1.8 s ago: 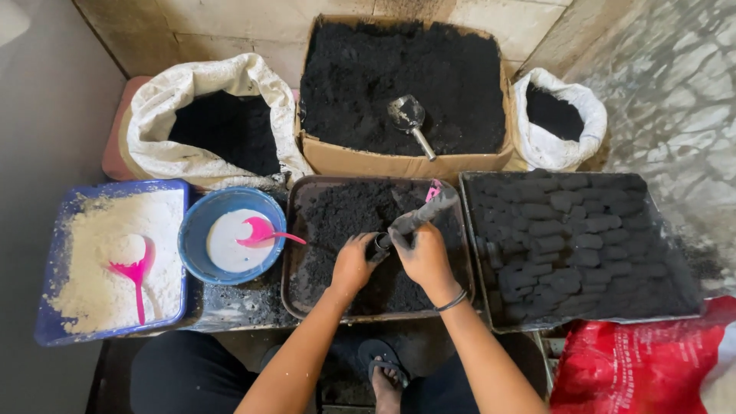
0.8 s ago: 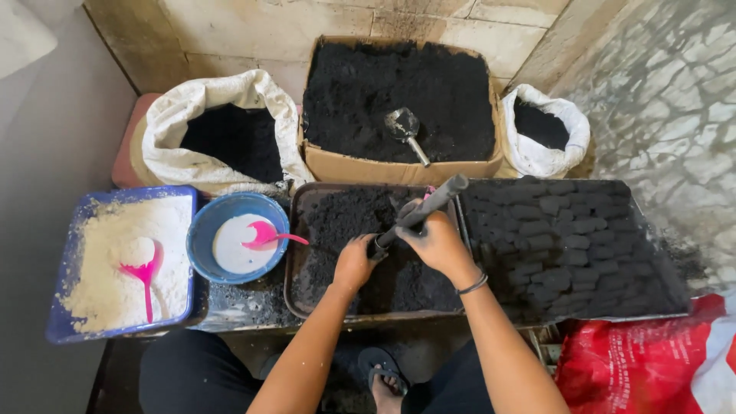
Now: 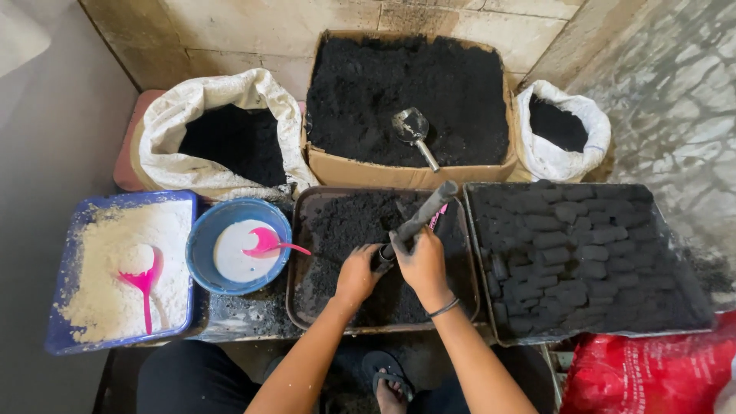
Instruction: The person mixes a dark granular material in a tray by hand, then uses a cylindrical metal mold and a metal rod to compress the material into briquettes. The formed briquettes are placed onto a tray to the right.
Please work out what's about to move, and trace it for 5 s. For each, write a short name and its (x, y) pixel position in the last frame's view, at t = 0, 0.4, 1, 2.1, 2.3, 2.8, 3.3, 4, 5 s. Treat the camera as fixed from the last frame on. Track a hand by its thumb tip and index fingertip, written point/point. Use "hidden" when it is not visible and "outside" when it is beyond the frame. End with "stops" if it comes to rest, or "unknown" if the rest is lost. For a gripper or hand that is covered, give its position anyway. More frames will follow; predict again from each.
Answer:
metal rod: (419, 220) (421, 227) (443, 234) (415, 219) (411, 220) (426, 215) (416, 225) (414, 221) (421, 233)
right hand: (393, 236)/(403, 238) (393, 240)/(405, 244) (413, 234)/(425, 241) (389, 233)/(400, 237) (389, 234)/(400, 236) (400, 226)/(412, 230) (389, 239)/(399, 243) (386, 233)/(397, 241) (389, 240)/(396, 244)

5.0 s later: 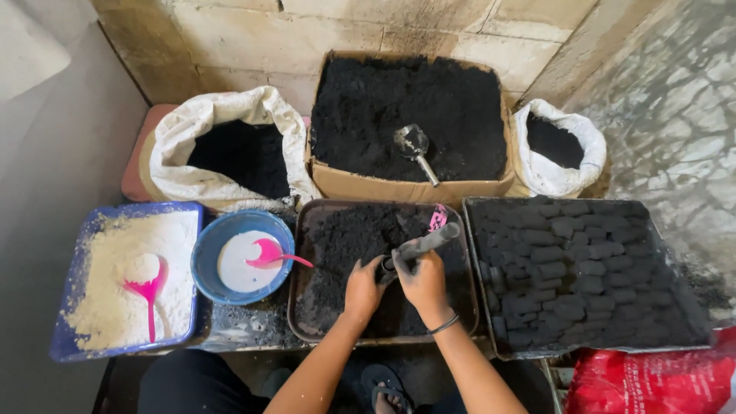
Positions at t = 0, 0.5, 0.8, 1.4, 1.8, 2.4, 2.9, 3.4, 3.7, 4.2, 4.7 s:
metal rod: (422, 245) (426, 241) (445, 241) (431, 245) (429, 244) (435, 246) (421, 235) (421, 231) (431, 237) (419, 240) (411, 235)
right hand: (391, 251)/(398, 256) (397, 248)/(402, 256) (410, 248)/(418, 255) (398, 254)/(403, 256) (397, 253)/(401, 256) (404, 255)/(408, 255) (394, 249)/(399, 252) (393, 245)/(400, 249) (399, 245)/(406, 252) (396, 254)/(403, 259) (389, 246)/(398, 247)

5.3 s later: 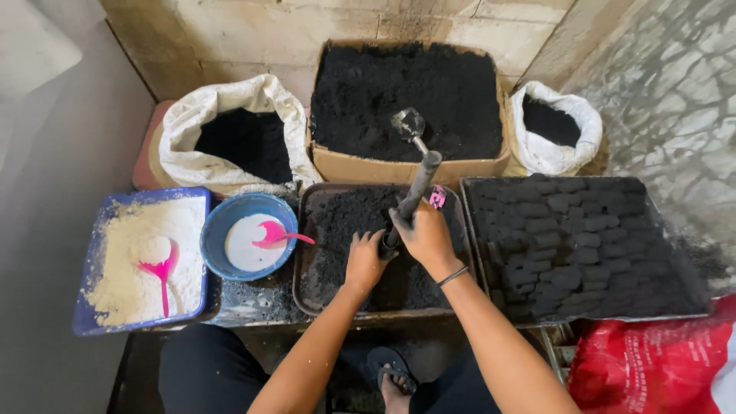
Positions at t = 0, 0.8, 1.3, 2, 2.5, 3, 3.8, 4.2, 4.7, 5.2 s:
metal rod: (413, 199) (413, 207) (422, 203) (423, 210) (419, 209) (447, 213) (421, 226) (414, 215) (434, 215) (412, 226)
right hand: (392, 217)/(401, 215) (390, 217)/(398, 224) (398, 219)/(406, 220) (392, 225)/(401, 226) (392, 219)/(400, 222) (416, 215)/(422, 226) (393, 229)/(397, 231) (392, 219)/(400, 223) (406, 218)/(413, 228) (388, 235)/(393, 235)

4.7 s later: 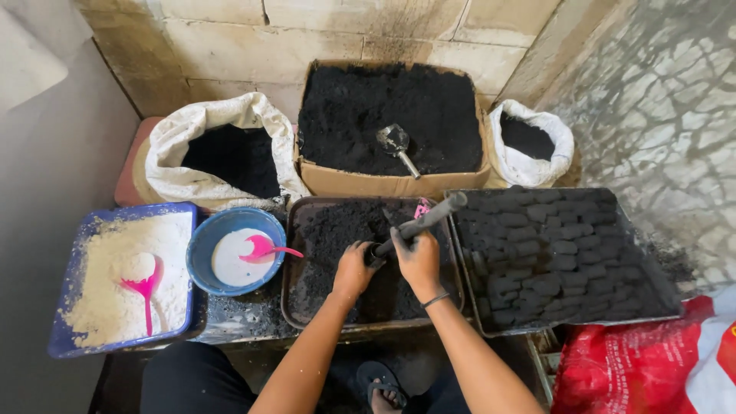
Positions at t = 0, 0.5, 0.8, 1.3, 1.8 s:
metal rod: (420, 224) (399, 235) (404, 217) (400, 213) (376, 234)
right hand: (393, 228)/(400, 238) (376, 246)/(381, 245) (380, 232)/(390, 233) (378, 227)/(386, 229) (364, 249)/(377, 252)

